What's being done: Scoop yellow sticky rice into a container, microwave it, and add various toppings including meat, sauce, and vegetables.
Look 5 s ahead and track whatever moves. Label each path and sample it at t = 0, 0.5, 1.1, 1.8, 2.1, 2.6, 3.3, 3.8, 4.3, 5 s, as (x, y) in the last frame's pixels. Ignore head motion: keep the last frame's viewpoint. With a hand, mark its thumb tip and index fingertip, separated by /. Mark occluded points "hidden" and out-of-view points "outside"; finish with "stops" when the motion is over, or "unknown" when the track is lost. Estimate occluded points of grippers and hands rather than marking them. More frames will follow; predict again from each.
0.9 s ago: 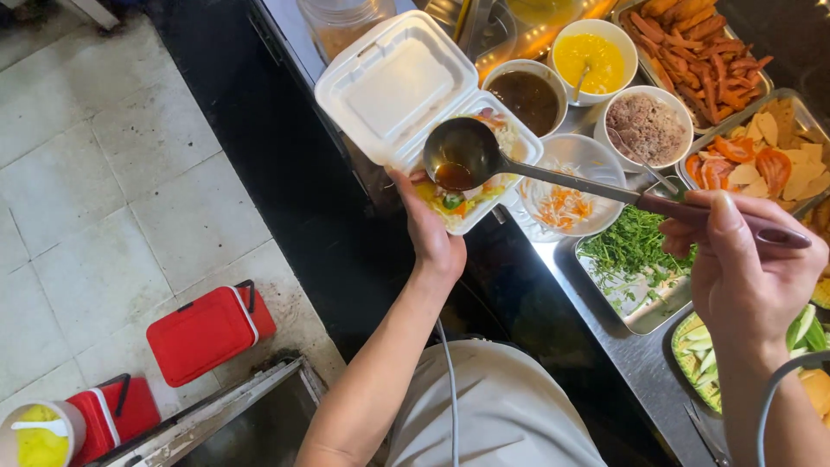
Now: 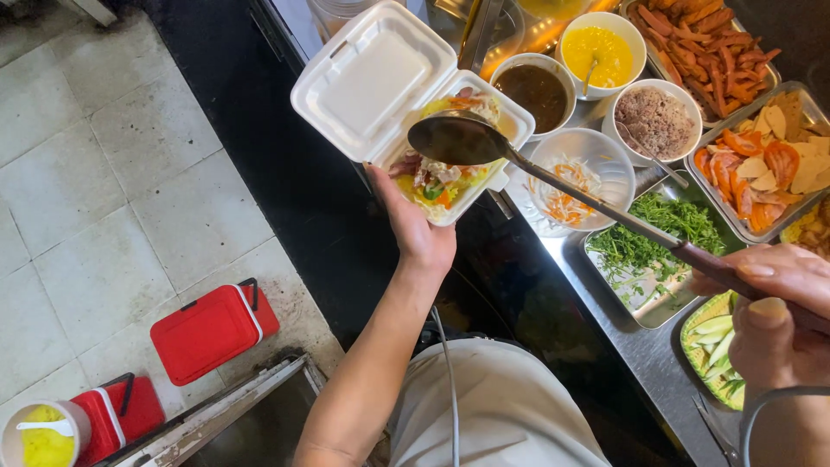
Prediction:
white foam clamshell food container: (412, 114) (410, 132) (420, 128) (439, 134) (438, 151) (437, 153) (359, 149) (309, 95) (312, 56) (310, 46)
metal ladle with brown handle: (597, 205) (629, 121) (628, 112) (641, 199) (651, 208) (670, 163) (639, 177) hidden hidden hidden
left hand: (366, 171)/(398, 136) (368, 185)/(404, 151) (374, 183)/(402, 149) (388, 199)/(418, 158) (383, 226)/(424, 181) (383, 214)/(420, 171) (311, 208)/(344, 170) (244, 139)/(296, 115) (243, 92)/(300, 80) (245, 87)/(301, 70)
right hand: (759, 310)/(753, 284) (704, 155)/(690, 152) (673, 135)/(663, 128) (785, 261)/(756, 249) (795, 295)/(780, 272) (755, 209)/(736, 194) (655, 180)/(671, 160) (473, 65)/(465, 61) (473, 95)/(475, 88) (370, 7)/outside

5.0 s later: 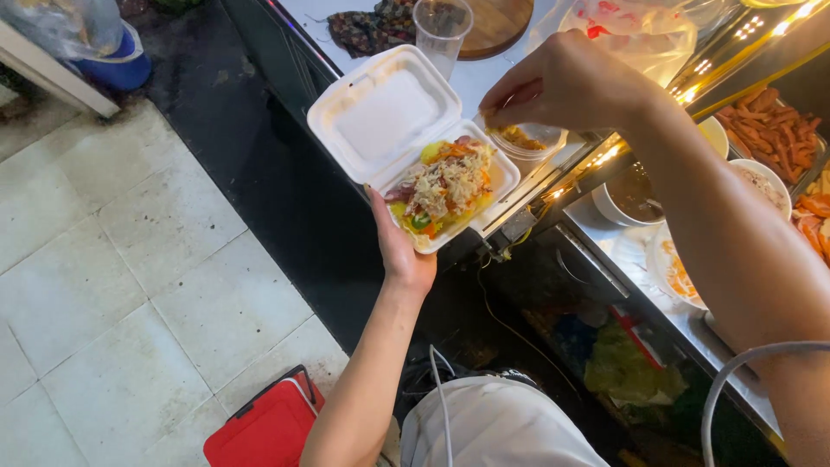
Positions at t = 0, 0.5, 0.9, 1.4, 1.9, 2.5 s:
white foam clamshell food container: (415, 149) (433, 147) (439, 146) (545, 193) (669, 326) (746, 325)
pinch of fried shallots: (495, 119) (477, 173) (481, 176) (553, 260) hidden hidden
left hand: (369, 195)/(400, 168) (384, 192)/(421, 168) (386, 192)/(423, 169) (451, 210)/(503, 202) (606, 236)/(647, 267) (708, 300)/(732, 296)
right hand: (500, 121)/(490, 107) (483, 155)/(471, 141) (561, 108)/(552, 96) (650, 140)/(632, 121) (717, 300)/(663, 271) (807, 316)/(766, 288)

